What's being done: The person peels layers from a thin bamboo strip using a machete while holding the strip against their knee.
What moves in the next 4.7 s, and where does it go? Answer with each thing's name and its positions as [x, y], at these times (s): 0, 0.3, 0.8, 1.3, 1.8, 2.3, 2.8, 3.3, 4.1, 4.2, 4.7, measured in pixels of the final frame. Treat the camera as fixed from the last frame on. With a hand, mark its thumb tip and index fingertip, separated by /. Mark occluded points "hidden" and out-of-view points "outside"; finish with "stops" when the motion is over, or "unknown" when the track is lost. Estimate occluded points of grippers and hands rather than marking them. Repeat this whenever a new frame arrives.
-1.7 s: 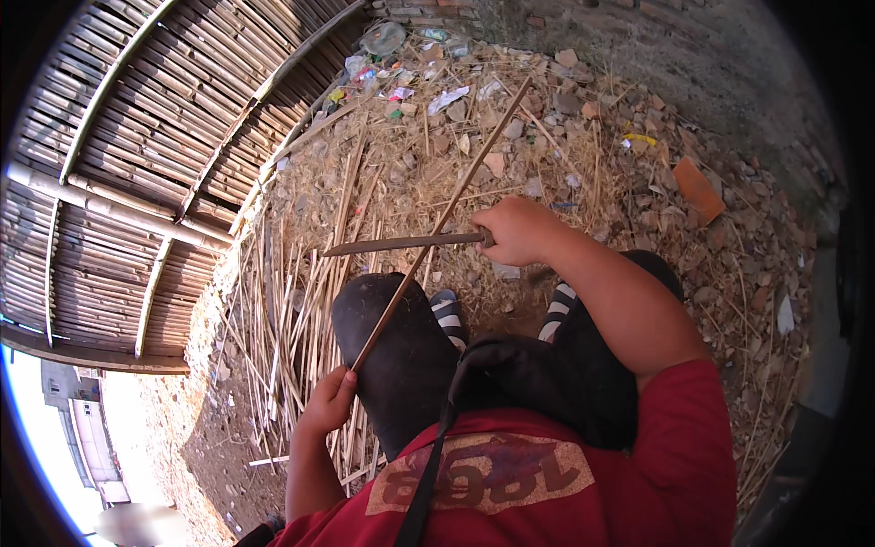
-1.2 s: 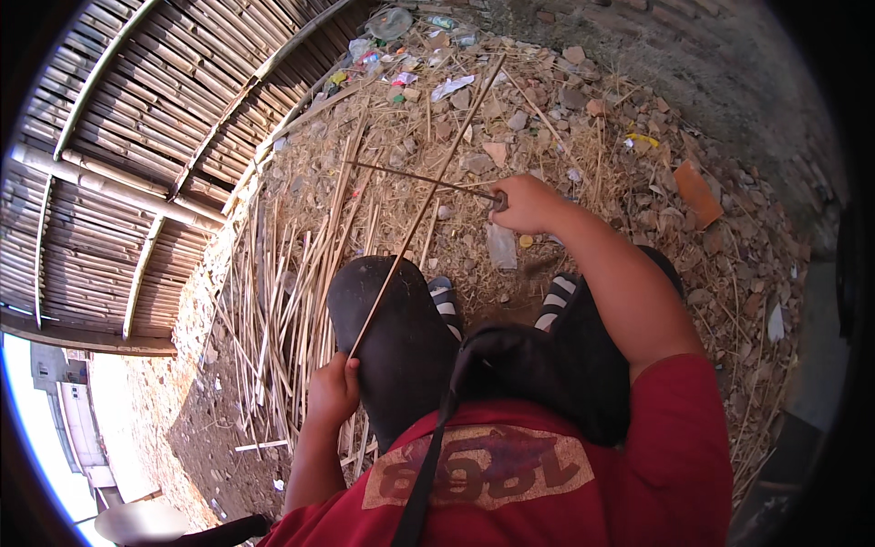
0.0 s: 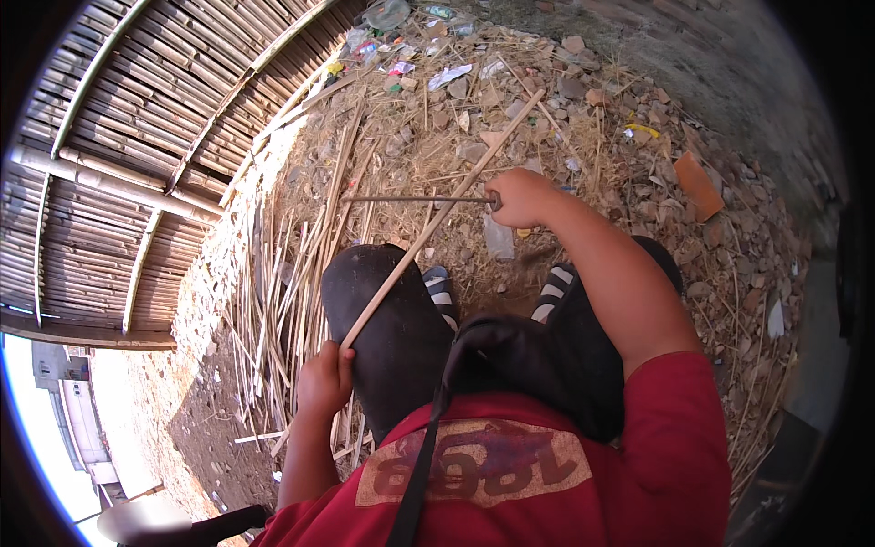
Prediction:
machete with dark handle: [431, 198] [439, 177] [425, 232] [428, 205] [428, 211] [478, 128] [454, 164] [431, 182] [434, 188] [430, 199] [466, 146]
long thin bamboo strip: [424, 238] [422, 234] [422, 234] [423, 224] [418, 226] [421, 217] [416, 219] [427, 230] [425, 220] [426, 221] [423, 226]
right hand: [501, 220]/[498, 207] [506, 209]/[504, 193] [499, 219]/[495, 206] [501, 214]/[500, 197] [503, 211]/[501, 195] [534, 177]/[536, 156] [524, 196]/[522, 179] [505, 207]/[508, 192] [515, 210]/[515, 196] [512, 215]/[511, 201] [531, 190]/[532, 181]

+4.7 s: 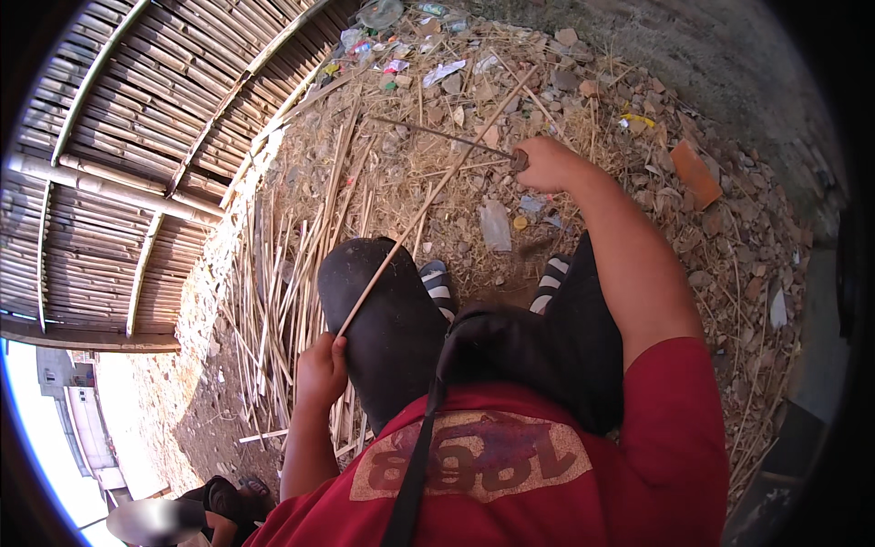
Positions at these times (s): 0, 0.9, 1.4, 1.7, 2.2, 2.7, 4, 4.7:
machete with dark handle: [457, 138] [403, 220] [406, 207] [392, 234] [402, 213] [398, 209] [400, 201] [428, 161]
long thin bamboo strip: [417, 219] [412, 210] [400, 201] [406, 206] [402, 206] [406, 205] stops
right hand: [523, 180]/[524, 171] [484, 226]/[479, 218] [482, 216]/[475, 209] [470, 233]/[465, 225] [480, 225]/[474, 217] [482, 218]/[475, 212] [477, 215]/[470, 206] [490, 194]/[486, 186]

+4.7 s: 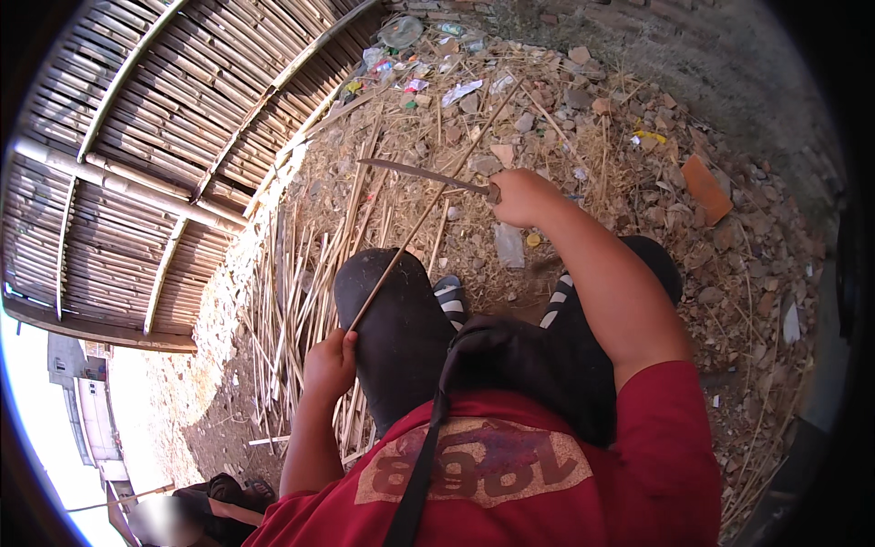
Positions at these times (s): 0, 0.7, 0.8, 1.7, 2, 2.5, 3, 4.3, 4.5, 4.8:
machete with dark handle: [440, 178] [430, 183] [461, 142] [461, 157] [484, 142] [455, 165] [442, 184] [452, 182] [433, 224] [455, 181]
long thin bamboo strip: [422, 217] [420, 209] [416, 211] [426, 222] [427, 223] [425, 220] [424, 214] [419, 228] [419, 246] [426, 240]
right hand: [499, 209]/[495, 202] [498, 212]/[495, 203] [511, 193]/[509, 184] [526, 196]/[521, 189] [529, 192]/[528, 184] [517, 207]/[513, 198] [511, 209]/[508, 198] [493, 235]/[504, 224] [494, 248]/[500, 233] [508, 224]/[512, 210]

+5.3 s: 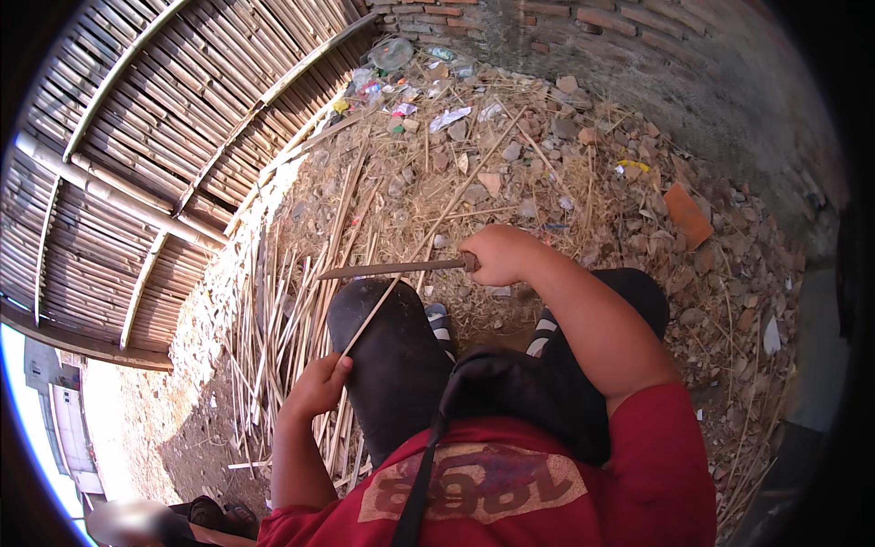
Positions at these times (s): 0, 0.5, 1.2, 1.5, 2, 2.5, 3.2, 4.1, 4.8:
machete with dark handle: [410, 267] [439, 210] [509, 124] [477, 130] [420, 226] [456, 190] [417, 262] [444, 206] [412, 263]
left hand: [350, 357]/[344, 371] [346, 354]/[340, 369] [351, 379]/[332, 382] [351, 371]/[341, 384] [345, 366]/[340, 385] [350, 359]/[341, 378] [346, 359]/[338, 376] stops
right hand: [477, 282]/[473, 260] [489, 254]/[490, 230] [498, 193]/[501, 196] [492, 208]/[502, 205] [486, 247]/[488, 233] [510, 237]/[512, 225] [490, 257]/[485, 246] [501, 241]/[497, 230] [484, 267]/[479, 255]

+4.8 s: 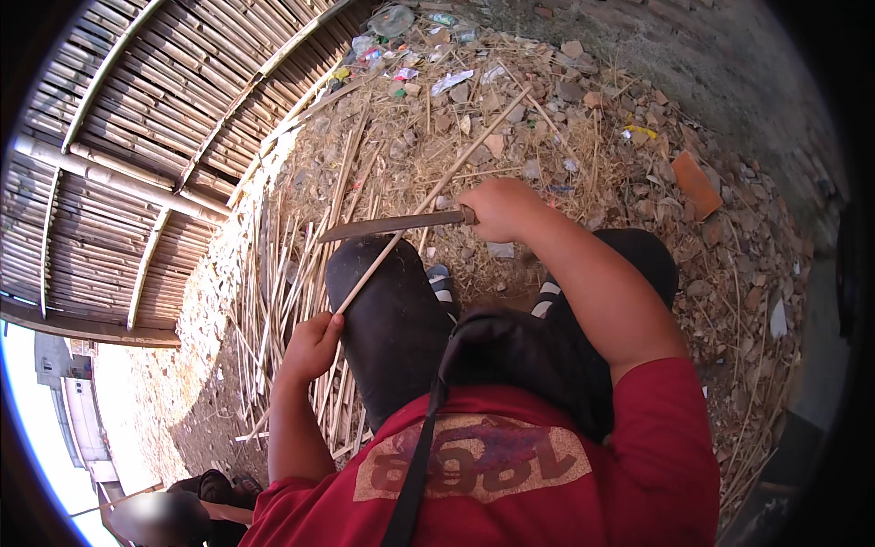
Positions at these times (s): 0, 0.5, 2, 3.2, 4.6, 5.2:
machete with dark handle: [410, 222] [447, 165] [439, 152] [430, 180] [415, 185] [433, 163]
long thin bamboo strip: [409, 224] [412, 213] [407, 210] [423, 222] [402, 205] [410, 209]
right hand: [484, 225]/[479, 213] [503, 202]/[500, 194] [497, 199]/[502, 178] [499, 207]/[500, 191] [484, 209]/[483, 202] [491, 205]/[494, 197]

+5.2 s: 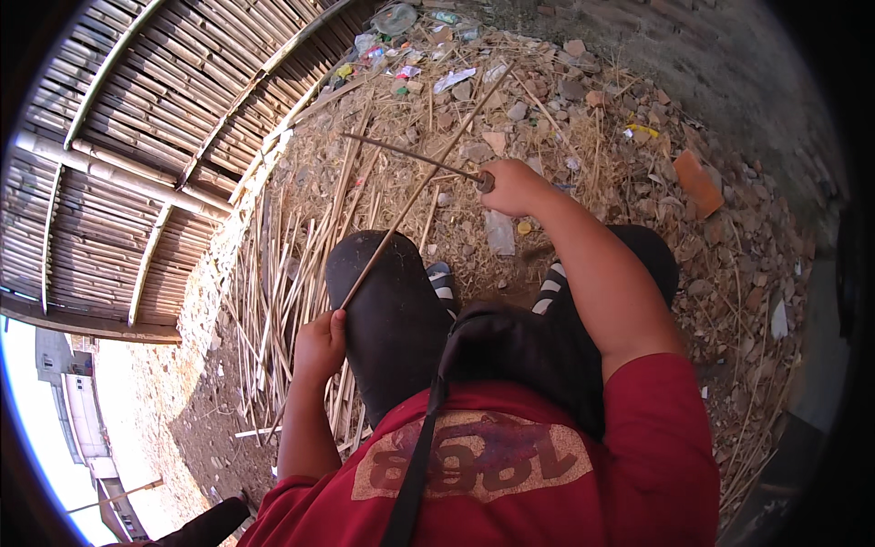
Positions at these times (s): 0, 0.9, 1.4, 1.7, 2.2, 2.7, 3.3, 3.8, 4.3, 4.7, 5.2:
machete with dark handle: [429, 161] [430, 155] [423, 181] [435, 159] [457, 142] [477, 113] [442, 156] [495, 86] [543, 63] [593, 40] [412, 200]
long thin bamboo strip: [407, 208] [409, 208] [411, 216] [404, 215] [413, 218] [416, 212] [407, 211] [431, 210] [452, 196] [454, 176] [442, 171]
left hand: [342, 311]/[337, 330] [329, 320]/[328, 352] [331, 335]/[331, 357] [332, 333]/[331, 355] [331, 331]/[328, 346] [329, 328]/[323, 347] [324, 328]/[321, 349] [354, 323]/[335, 337] [328, 349]/[314, 338] [321, 360]/[314, 371] [340, 327]/[334, 346]
right hand: [487, 203]/[490, 194] [485, 195]/[496, 179] [499, 201]/[503, 187] [503, 197]/[506, 186] [516, 186]/[525, 177] [522, 182]/[528, 172] [509, 198]/[510, 167] [508, 164]/[513, 158] [529, 127]/[526, 124] [561, 96]/[567, 95] [480, 219]/[477, 205]

